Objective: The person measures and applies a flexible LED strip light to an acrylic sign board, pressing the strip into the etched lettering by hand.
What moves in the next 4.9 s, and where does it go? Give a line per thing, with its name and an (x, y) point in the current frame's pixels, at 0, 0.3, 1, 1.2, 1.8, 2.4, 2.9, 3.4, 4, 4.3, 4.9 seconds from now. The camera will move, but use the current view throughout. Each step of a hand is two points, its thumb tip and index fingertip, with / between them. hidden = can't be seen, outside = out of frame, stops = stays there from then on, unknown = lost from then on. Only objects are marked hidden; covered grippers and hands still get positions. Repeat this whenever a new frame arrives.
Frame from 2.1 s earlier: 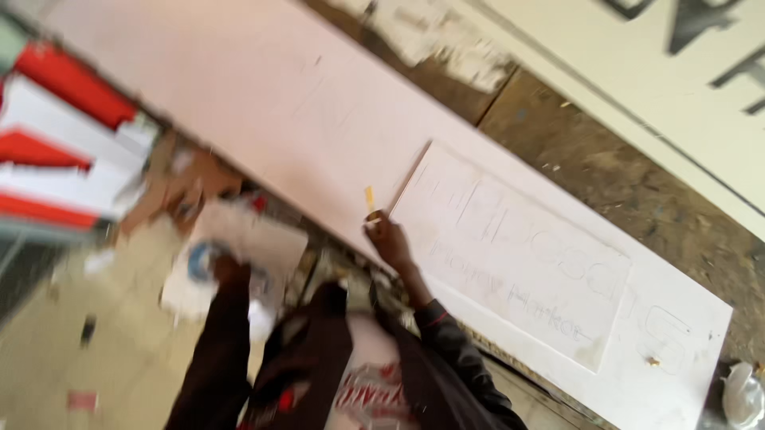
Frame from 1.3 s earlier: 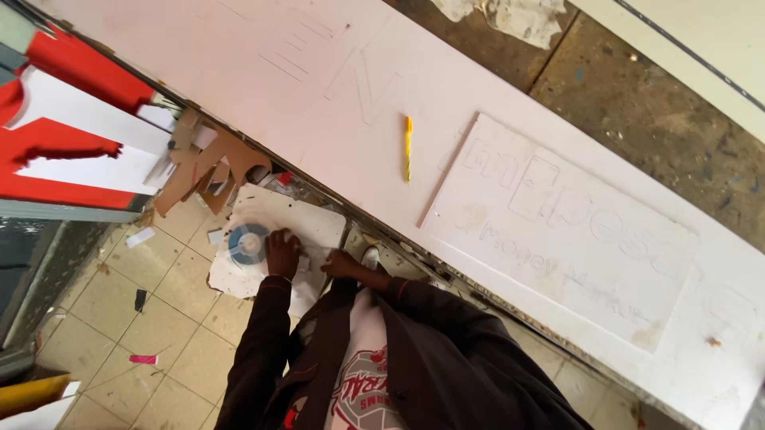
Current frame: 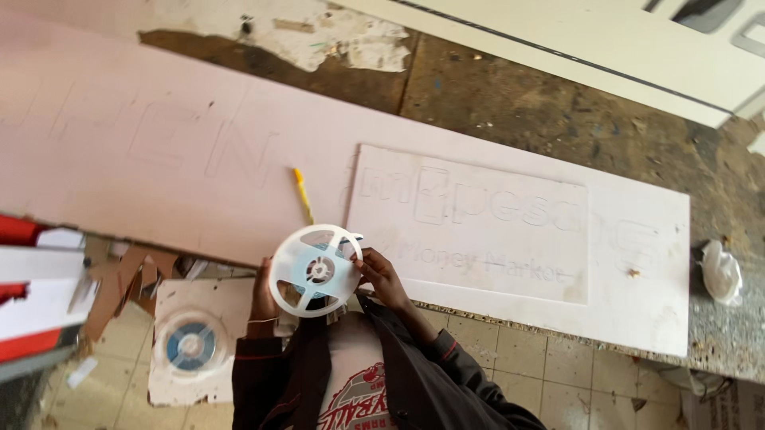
white plastic LED strip reel: (316, 270) (379, 253) (469, 281) (506, 281) stops
white LED strip with blue backing: hidden hidden (537, 183) (478, 190) (445, 232) (493, 211) (487, 200) (487, 205) (483, 206) stops
left hand: (278, 259)/(301, 257) (358, 226)/(366, 224) (472, 271)/(476, 253) (469, 238)/(473, 223) (449, 224)/(448, 222) (451, 215)/(452, 218) (450, 221)/(451, 218) (454, 231)/(455, 227) stops
right hand: (357, 261)/(352, 259) (423, 249)/(417, 244) (526, 195)/(510, 188) (484, 219)/(475, 217) (464, 226)/(465, 214) (462, 216)/(462, 223) (459, 219)/(457, 215) (457, 224)/(459, 224) (455, 229)/(455, 227) stops

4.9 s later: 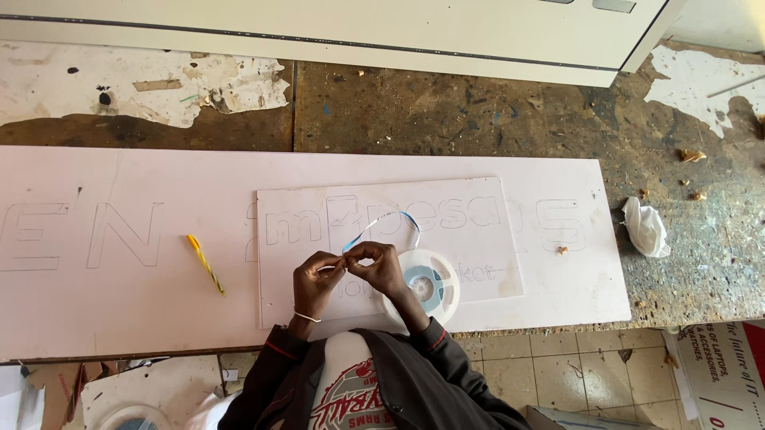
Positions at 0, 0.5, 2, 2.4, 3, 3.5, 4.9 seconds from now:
left hand: (346, 264)/(345, 260) (344, 258)/(342, 258) (340, 261)/(340, 259) (339, 266)/(338, 263) (344, 274)/(343, 267) (345, 275)/(345, 269) (349, 282)/(348, 277)
right hand: (348, 259)/(346, 259) (344, 258)/(342, 257) (342, 260)/(340, 257) (345, 265)/(340, 264) (349, 271)/(343, 267) (349, 277)/(346, 273) (354, 285)/(351, 284)

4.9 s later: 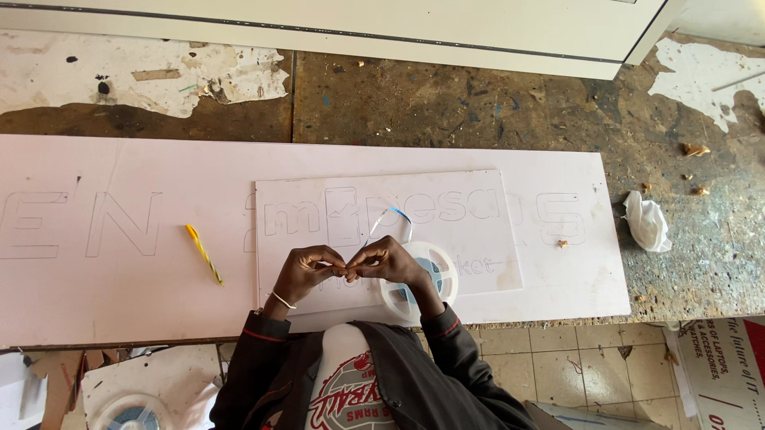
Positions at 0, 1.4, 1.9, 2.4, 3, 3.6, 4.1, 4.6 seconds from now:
left hand: (345, 272)/(344, 267) (347, 279)/(347, 273) (347, 270)/(346, 262) (340, 255)/(344, 252) (338, 250)/(343, 251) (340, 256)/(343, 251) (341, 255)/(343, 252) (333, 257)/(337, 254)
right hand: (350, 275)/(347, 274) (351, 280)/(351, 279) (349, 272)/(347, 270) (344, 257)/(345, 253) (344, 253)/(344, 249) (347, 252)/(328, 241) (348, 251)/(320, 239) (341, 253)/(317, 249)

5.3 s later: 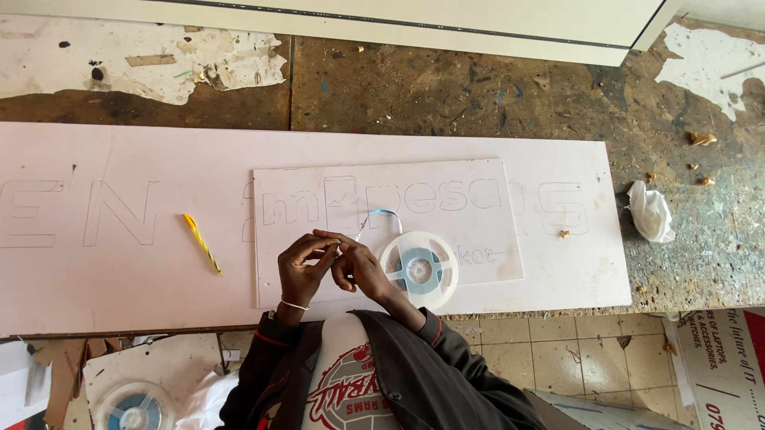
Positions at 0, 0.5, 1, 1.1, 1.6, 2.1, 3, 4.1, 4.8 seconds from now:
right hand: (342, 246)/(316, 232) (343, 246)/(320, 235) (344, 250)/(320, 235) (345, 250)/(321, 232) (349, 246)/(322, 231) (351, 246)/(323, 238) (350, 243)/(339, 228) (351, 245)/(349, 246) (348, 253)/(347, 251)

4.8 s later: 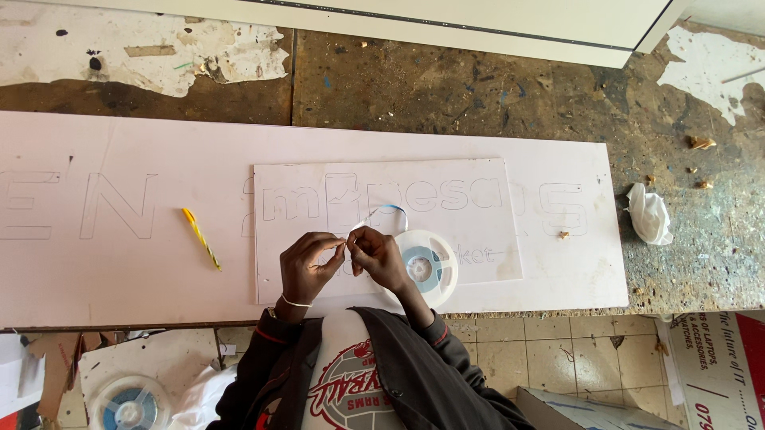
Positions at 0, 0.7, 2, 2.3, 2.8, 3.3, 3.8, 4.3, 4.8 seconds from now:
white LED strip with blue backing: (362, 222) (377, 222) (320, 232) (290, 225) (306, 210) (277, 205) (333, 219) (351, 221) (309, 201)
left hand: (343, 243)/(345, 242) (334, 250)/(328, 254) (275, 217)/(270, 219) (206, 216)/(199, 221) (214, 202)/(207, 206) (174, 182)/(165, 187) (241, 204)/(229, 201) (295, 221)/(291, 216) (260, 196)/(257, 196)
right hand: (348, 249)/(347, 247) (392, 221)/(390, 222) (353, 245)/(354, 247) (425, 216)/(425, 217) (487, 239)/(498, 225) (362, 221)/(366, 213) (419, 236)/(428, 222) (299, 229)/(300, 227) (310, 201)/(312, 208)

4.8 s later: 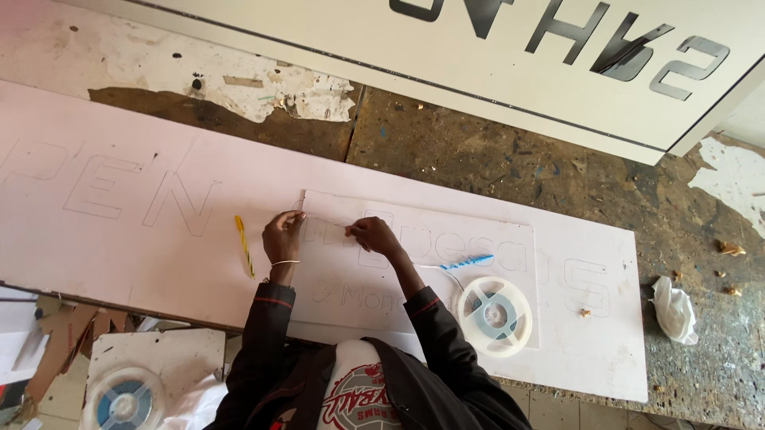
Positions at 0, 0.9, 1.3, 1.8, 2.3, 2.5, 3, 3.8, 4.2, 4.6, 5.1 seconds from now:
white LED strip with blue backing: (347, 228) (351, 224) (352, 222) (351, 223) (362, 232) (375, 233) (375, 221) (368, 221) stops
left hand: (305, 216)/(302, 215) (312, 216)/(308, 215) (315, 216)/(310, 214) (312, 216)/(306, 212) (343, 223)/(346, 221) (369, 230)/(370, 225) (370, 230)/(369, 229) (368, 231)/(367, 229) (369, 232)/(370, 230) (368, 241)/(373, 230) (367, 233)/(366, 229)
right hand: (348, 229)/(348, 235) (364, 226)/(368, 234) (366, 226)/(369, 233) (365, 228)/(369, 235) (371, 237)/(378, 244) (379, 243)/(386, 247) (379, 215)/(382, 217) (368, 215)/(372, 213) (370, 215)/(374, 214) (371, 216)/(374, 215) (371, 221)/(373, 221)

